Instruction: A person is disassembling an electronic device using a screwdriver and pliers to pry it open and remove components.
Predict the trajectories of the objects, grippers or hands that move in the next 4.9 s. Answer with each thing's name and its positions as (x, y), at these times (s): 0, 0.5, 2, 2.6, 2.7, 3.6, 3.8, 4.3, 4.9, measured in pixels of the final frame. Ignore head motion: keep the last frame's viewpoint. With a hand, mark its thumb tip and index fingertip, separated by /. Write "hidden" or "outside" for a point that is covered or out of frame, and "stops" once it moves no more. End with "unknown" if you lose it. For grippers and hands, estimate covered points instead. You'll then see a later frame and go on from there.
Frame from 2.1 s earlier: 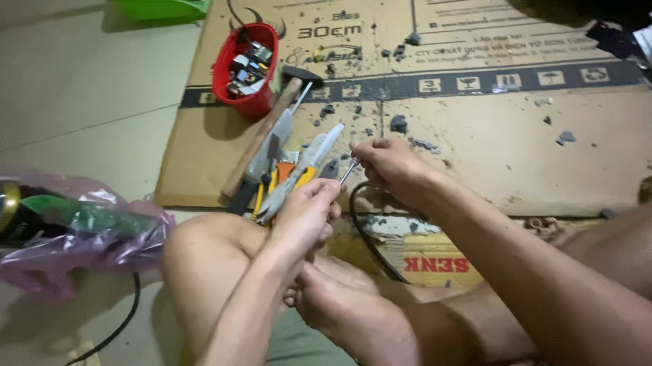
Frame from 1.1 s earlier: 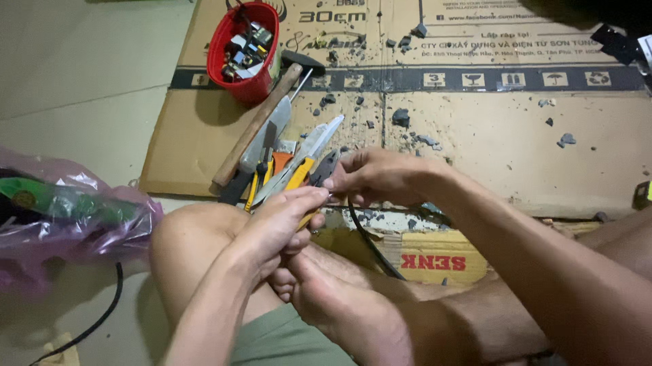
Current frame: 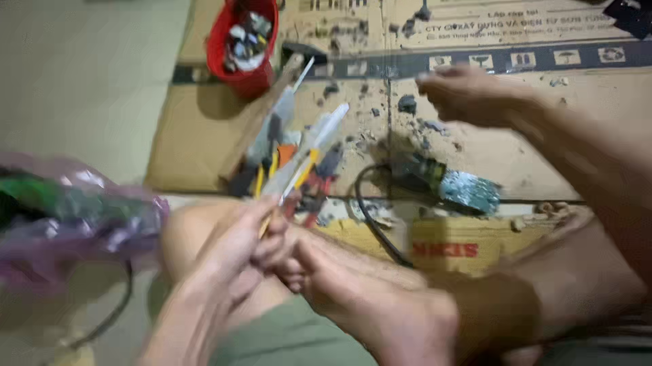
yellow-handled screwdriver: (277, 206) (298, 182) (405, 200) (421, 190) (421, 190) (407, 184) (406, 183) (409, 179) (401, 176)
green circuit board with black cable: (446, 183) (446, 183) (468, 178) (475, 175) (475, 175) (463, 181) (462, 180) (454, 175) (449, 176)
left hand: (277, 193)/(298, 206) (300, 162)/(314, 164) (401, 203)/(401, 201) (422, 195)/(420, 189) (420, 193)/(419, 187) (408, 185)/(411, 184) (402, 186)/(403, 187) (422, 196)/(402, 195) (401, 186)/(401, 185)
right hand: (417, 86)/(438, 95) (345, 158)/(343, 164) (436, 181)/(443, 163) (442, 162)/(440, 158) (441, 163)/(441, 157) (423, 185)/(434, 166) (420, 190)/(434, 169) stops

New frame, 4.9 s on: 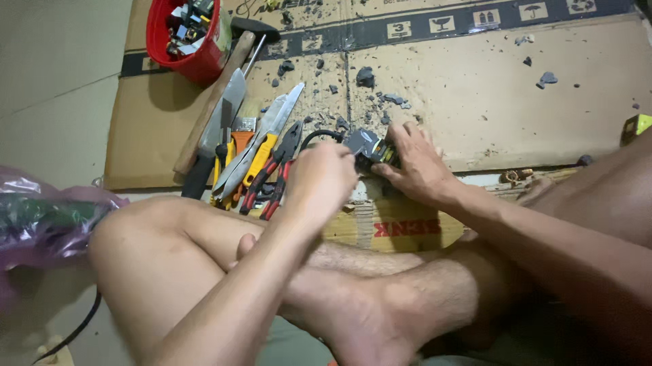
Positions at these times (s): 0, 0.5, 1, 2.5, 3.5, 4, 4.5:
yellow-handled screwdriver: (354, 156) (362, 161) (376, 161) (350, 160) (355, 152) (361, 141) (341, 164)
left hand: (353, 165)/(356, 165) (362, 170)/(368, 167) (384, 167)/(381, 165) (343, 168)/(348, 173) (346, 177)/(347, 163) (360, 147)/(373, 162) (344, 174)/(348, 169)
right hand: (380, 166)/(389, 145) (380, 166)/(390, 145) (381, 168)/(393, 143) (378, 167)/(390, 141) (379, 160)/(388, 143) (376, 162)/(391, 141) (370, 157)/(388, 139)

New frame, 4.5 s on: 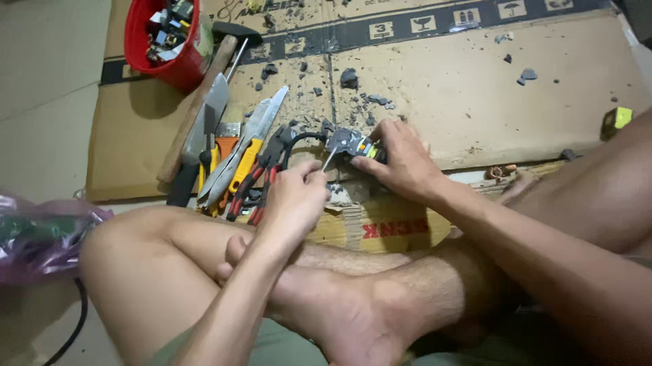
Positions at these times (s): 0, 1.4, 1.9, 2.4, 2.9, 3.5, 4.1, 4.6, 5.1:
yellow-handled screwdriver: (325, 168) (342, 154) (338, 154) (334, 154) (325, 167) (328, 170) (336, 158) (345, 158) (346, 160)
green circuit board with black cable: (371, 150) (372, 152) (369, 149) (367, 153) (379, 168) (379, 168) (367, 158) stops
dark gray casing chunk: hidden hidden hidden hidden (345, 129) (367, 96) (388, 33) stops
left hand: (327, 178)/(332, 173) (342, 160)/(339, 162) (342, 124)/(339, 130) (339, 161)/(338, 165) (324, 172)/(328, 175) (326, 177)/(333, 182) (328, 165)/(339, 171) (330, 172)/(336, 164) (343, 185)/(344, 162)
right hand: (356, 160)/(373, 141) (354, 163)/(373, 144) (353, 161)/(369, 144) (353, 163)/(370, 143) (329, 152)/(336, 126) (361, 85)/(360, 101) (353, 168)/(366, 140) stops

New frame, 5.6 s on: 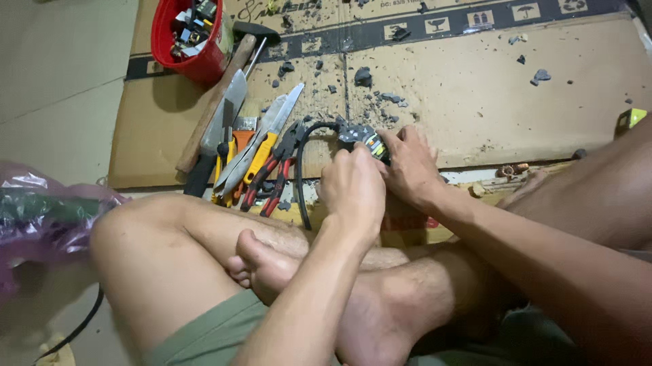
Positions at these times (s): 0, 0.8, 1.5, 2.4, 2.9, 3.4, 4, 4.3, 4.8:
yellow-handled screwdriver: (353, 154) (342, 157) (343, 168) (360, 154) (367, 148) (360, 154) stops
green circuit board with black cable: (376, 146) (378, 147) (384, 173) (377, 150) (373, 147) (381, 156) (376, 168) (374, 166) (376, 177)
left hand: (371, 167)/(360, 154) (344, 162)/(344, 154) (344, 174)/(344, 164) (355, 169)/(363, 157) (365, 178)/(359, 154) (359, 164)/(364, 148) (359, 170)/(367, 159) (354, 177)/(358, 166) (366, 148)/(373, 151)
right hand: (373, 163)/(378, 134) (360, 153)/(375, 121) (357, 147)/(356, 137) (369, 162)/(378, 134) (378, 156)/(385, 150) (356, 151)/(391, 135) (391, 135)/(379, 160) (381, 130)/(390, 151) (379, 136)/(371, 151)

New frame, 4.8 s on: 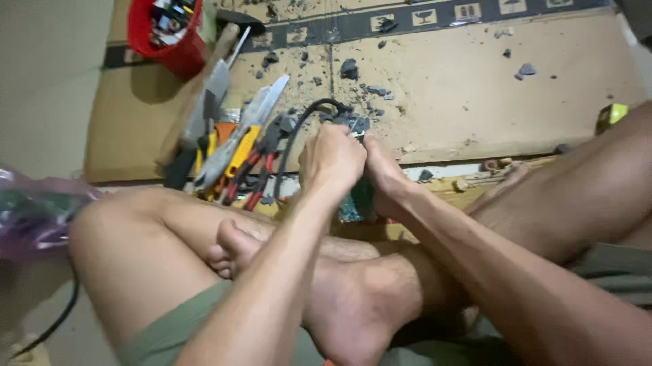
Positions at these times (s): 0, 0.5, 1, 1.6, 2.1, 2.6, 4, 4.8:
yellow-handled screwdriver: (344, 147) (340, 151) (339, 152) (339, 156) (341, 153) (341, 148) (318, 150) (343, 160)
green circuit board with black cable: (361, 171) (354, 164) (354, 162) (354, 161) (353, 159) (354, 159) (374, 142) (383, 148)
left hand: (349, 140)/(358, 143) (335, 166)/(340, 154) (332, 164)/(337, 159) (335, 166)/(339, 159) (336, 169)/(339, 158) (339, 163)/(342, 157) (312, 154)/(318, 158) (339, 165)/(347, 169)
right hand: (364, 128)/(357, 144) (355, 123)/(365, 148) (364, 127)/(370, 142) (361, 126)/(367, 142) (364, 129)/(370, 141) (362, 126)/(363, 140) (366, 151)/(381, 135) (380, 167)/(380, 137)

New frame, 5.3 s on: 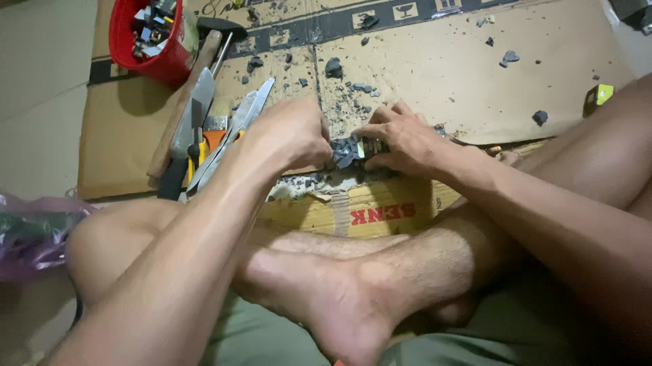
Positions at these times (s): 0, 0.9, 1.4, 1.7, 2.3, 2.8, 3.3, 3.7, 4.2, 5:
yellow-handled screwdriver: (335, 165) (345, 174) (346, 173) (346, 172) hidden hidden hidden (313, 155) (321, 154) (314, 152)
green circuit board with black cable: (371, 148) (370, 151) (368, 149) (368, 151) (357, 149) (354, 143) stops
left hand: (330, 156)/(331, 159) (355, 203)/(340, 184) (342, 183)/(341, 184) (355, 194)/(354, 192) (322, 166)/(309, 164) (315, 169)/(294, 159) (324, 148)/(308, 155) (305, 166)/(311, 176) (331, 166)/(322, 164) (310, 159)/(318, 171)
right hand: (365, 165)/(356, 137) (363, 166)/(361, 139) (361, 167)/(363, 140) (363, 171)/(365, 139) (348, 169)/(355, 139) (347, 162)/(353, 129) (346, 160)/(358, 135) (339, 146)/(354, 133) stops

